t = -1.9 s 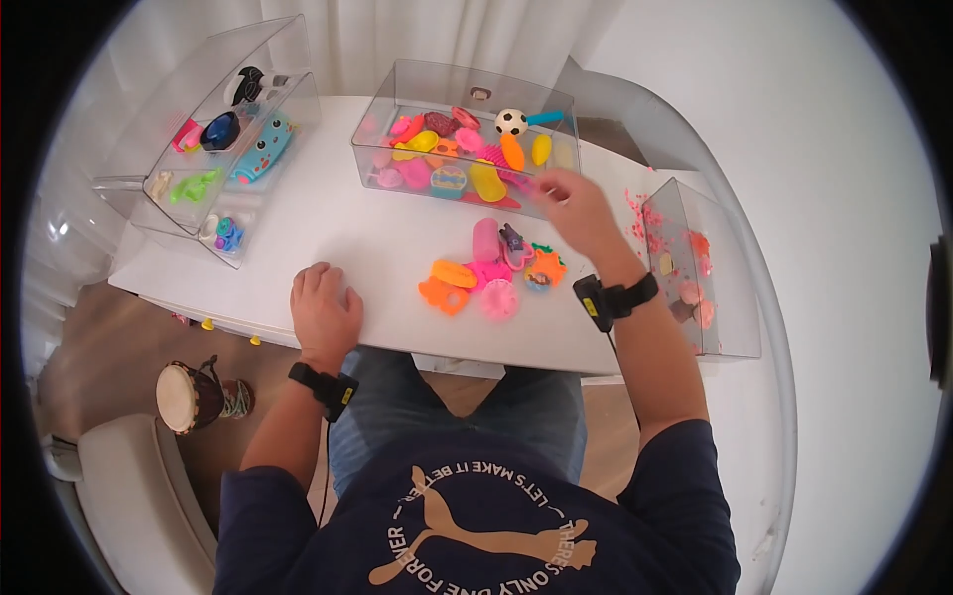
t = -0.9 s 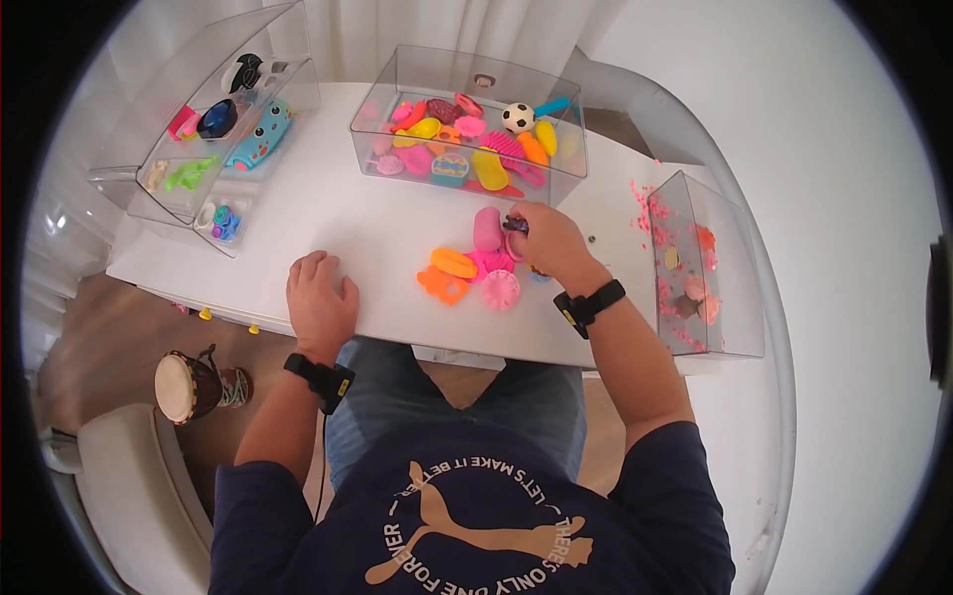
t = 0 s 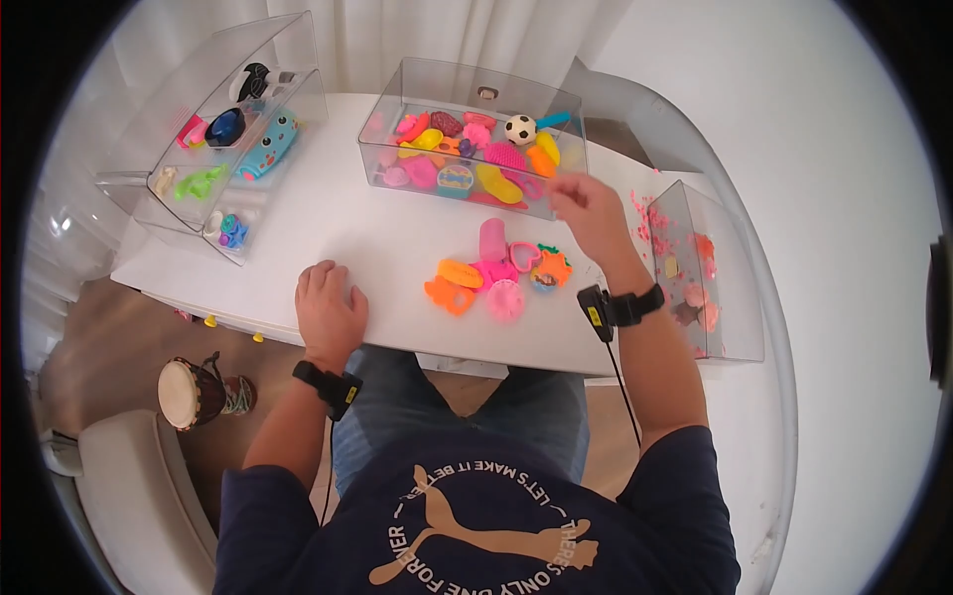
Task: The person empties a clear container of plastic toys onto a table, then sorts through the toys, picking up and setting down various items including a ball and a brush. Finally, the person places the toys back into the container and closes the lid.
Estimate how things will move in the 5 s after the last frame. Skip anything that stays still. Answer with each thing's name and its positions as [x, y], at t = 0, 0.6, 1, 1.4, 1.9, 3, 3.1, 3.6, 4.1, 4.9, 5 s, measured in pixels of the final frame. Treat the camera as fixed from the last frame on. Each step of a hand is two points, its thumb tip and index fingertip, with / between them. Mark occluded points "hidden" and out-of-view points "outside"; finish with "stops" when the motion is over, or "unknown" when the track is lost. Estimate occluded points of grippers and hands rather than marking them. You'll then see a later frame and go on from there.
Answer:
orange crab-shaped mold: [552, 265] [554, 268] [558, 254] [487, 134] stops
green plastic mold: [548, 248] [548, 248] [548, 248] [548, 248] [554, 266] [552, 237] [552, 161] [482, 152] stops
right hand: [552, 199]/[549, 184] [561, 281]/[547, 253] [558, 262]/[548, 235] [559, 192]/[562, 172] [559, 284]/[545, 260] [561, 245]/[554, 226] [564, 189]/[562, 168] [540, 275]/[543, 256] [538, 288]/[538, 274] [556, 155]/[553, 142] [544, 195]/[542, 175]

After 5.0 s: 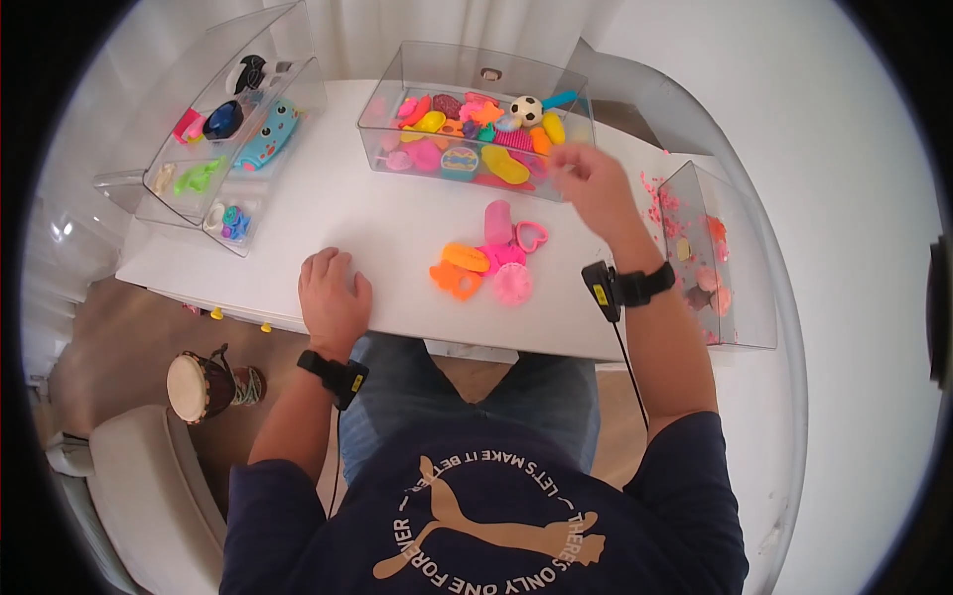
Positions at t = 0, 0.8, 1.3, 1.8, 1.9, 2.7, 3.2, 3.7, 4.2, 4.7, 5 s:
light pink scalloped round toy: [512, 284] [513, 285] [511, 286] [438, 116] stops
flat orange cutter mold: [456, 280] [456, 280] [456, 280] [456, 280] [456, 280] [456, 280] [459, 280] [454, 291] [430, 184] [470, 129] [470, 129]
right hand: [550, 175]/[548, 155] [514, 291]/[508, 263] [520, 270]/[514, 259] [554, 137]/[549, 122] [552, 179]/[547, 165] [579, 301]/[579, 294] [579, 303]/[579, 298] stops

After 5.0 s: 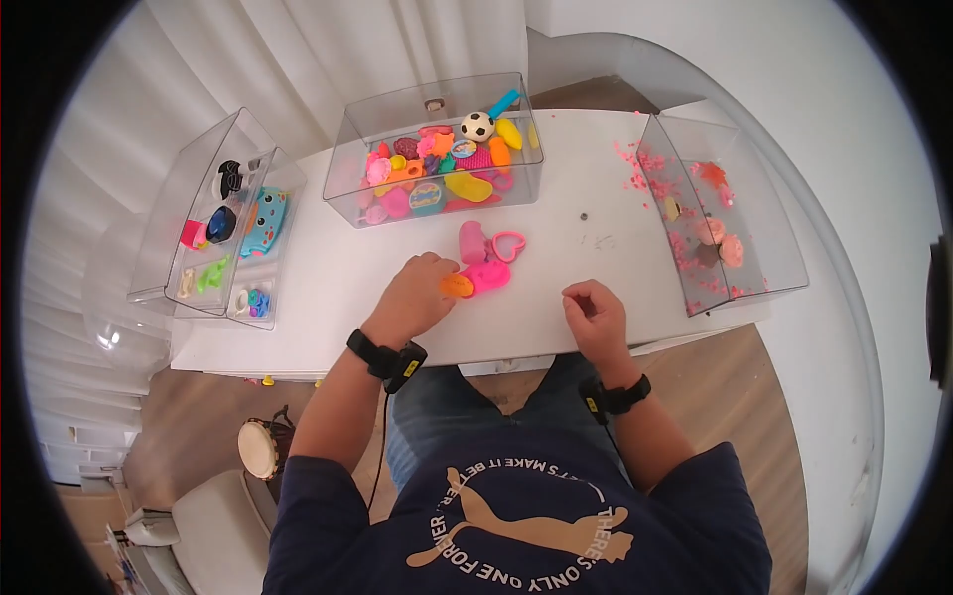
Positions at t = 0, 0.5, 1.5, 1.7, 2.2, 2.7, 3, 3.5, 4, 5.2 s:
orange bread-shaped toy: [456, 284] [437, 272] [369, 185] stops
hot pink plastic mold: [488, 275] [488, 275] [485, 277] [487, 278] [479, 279] [438, 140] stops
pink cup-shaped toy: [472, 242] [472, 242] [472, 242] [472, 242] [472, 242] [472, 242] [480, 242] [468, 248] [375, 152] [375, 152]
pink heart-shaped cutter: [508, 247] [508, 247] [508, 247] [508, 247] [508, 247] [508, 247] [508, 247] [508, 247] [508, 247] [443, 172]
left hand: [448, 299]/[454, 271] [438, 283]/[432, 261] [477, 293]/[460, 259] [481, 295]/[466, 268] [472, 293]/[452, 278] [436, 195]/[412, 176] [490, 256]/[473, 220] [477, 262]/[469, 233] [397, 154]/[374, 129] [460, 187]/[449, 167]

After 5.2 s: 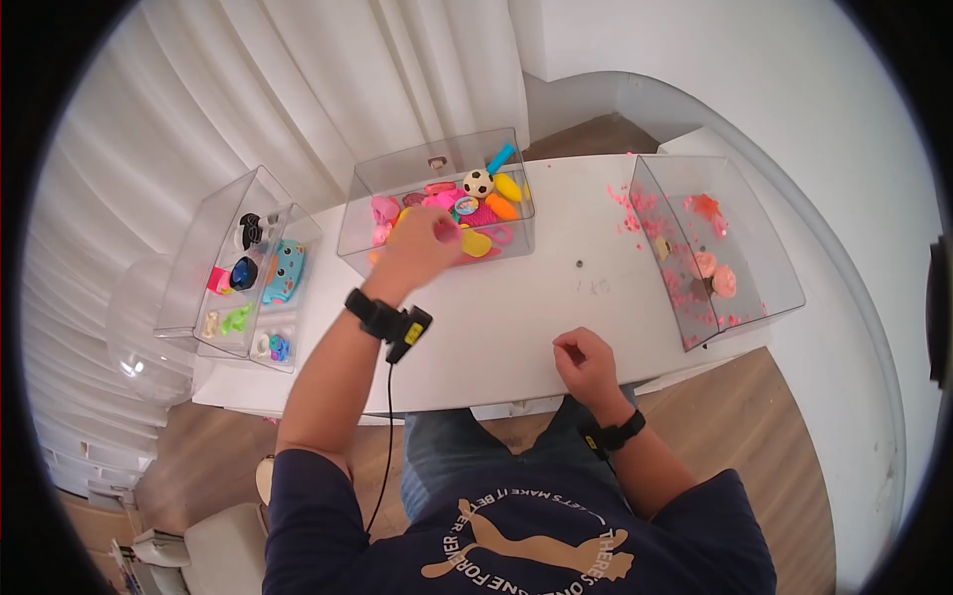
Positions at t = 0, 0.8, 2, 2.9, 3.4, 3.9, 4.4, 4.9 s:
pink heart-shaped cutter: [445, 229] [416, 216] hidden hidden hidden hidden hidden hidden
orange carrot-shaped toy: [502, 207] [502, 207] [502, 207] [518, 225] [519, 227] [516, 224] [519, 217] [517, 227]
left hand: [457, 245]/[447, 226] [352, 231]/[342, 236] [346, 237]/[344, 242] [345, 254]/[345, 257] [341, 242]/[334, 251] [336, 234]/[342, 236] [337, 234]/[345, 242] [335, 233]/[343, 249]
right hand: [559, 350]/[559, 345] [556, 350]/[557, 346] [523, 201]/[541, 194] [529, 191]/[535, 192] [526, 199]/[532, 196] [529, 196]/[532, 191] [530, 199]/[535, 190] [488, 180]/[482, 162]

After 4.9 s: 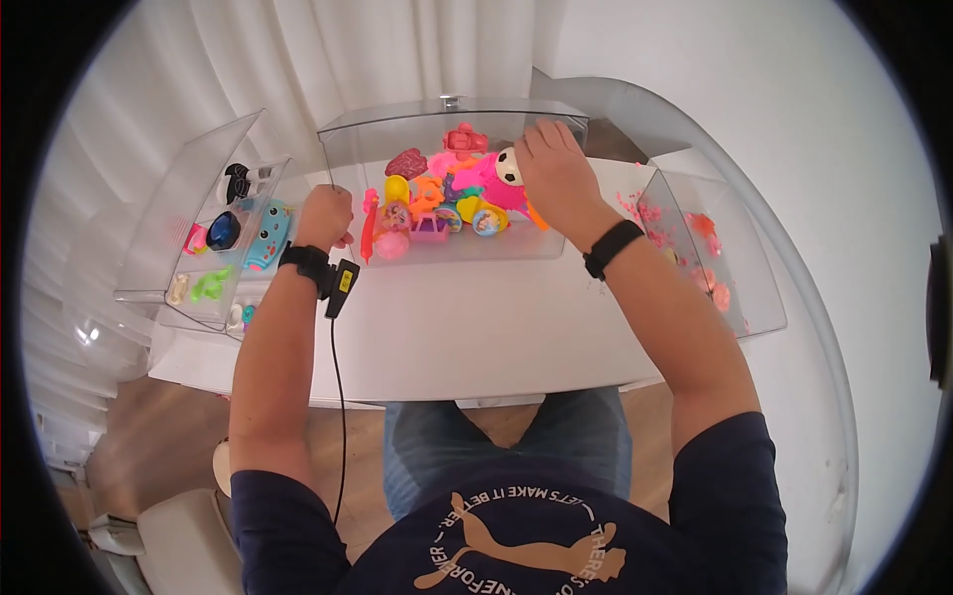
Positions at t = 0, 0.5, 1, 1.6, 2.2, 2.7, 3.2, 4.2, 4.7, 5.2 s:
soccer ball rattle with blue handle: [512, 167] [478, 200] [473, 269] stops
left hand: [343, 195]/[349, 214] [342, 196]/[349, 215] [347, 200]/[351, 217] [354, 212]/[358, 222] [357, 338]/[349, 325] [335, 482]/[335, 479] [374, 401]/[362, 394] [383, 338]/[363, 327] stops
right hand: [531, 165]/[528, 146] [525, 212]/[525, 202] [502, 280]/[501, 262] [503, 283]/[504, 268] [523, 300]/[519, 267] [657, 448]/[663, 428] [591, 403]/[592, 379] [583, 342]/[583, 338] [575, 342]/[578, 339] [560, 328]/[563, 318]

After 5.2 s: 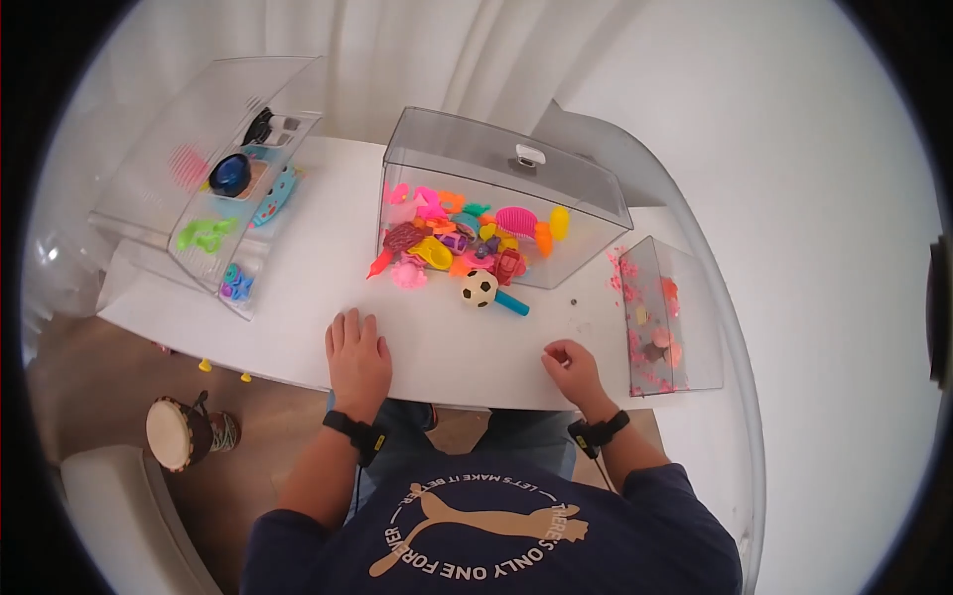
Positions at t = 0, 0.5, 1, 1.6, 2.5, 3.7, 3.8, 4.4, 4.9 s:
soccer ball rattle with blue handle: [478, 289] [478, 289] [478, 289] [478, 289] [468, 320] [452, 331] stops
pink oval brush: [517, 222] [517, 222] [517, 222] [512, 232] [500, 256] [483, 283] [483, 283] hidden hidden
yellow oval toy: [558, 223] [554, 221] [545, 293] stops
left hand: [380, 341]/[369, 319] [381, 346]/[374, 320] [380, 348]/[371, 320] [384, 347]/[378, 318] [481, 344]/[487, 299] [462, 354]/[464, 319] stops
right hand: [547, 357]/[550, 349] [540, 227]/[564, 200] [533, 242]/[545, 218] [531, 241]/[529, 231] [516, 279]/[512, 258] [456, 237]/[454, 209] [446, 240]/[446, 212] [450, 276]/[434, 262] [460, 294]/[445, 270]

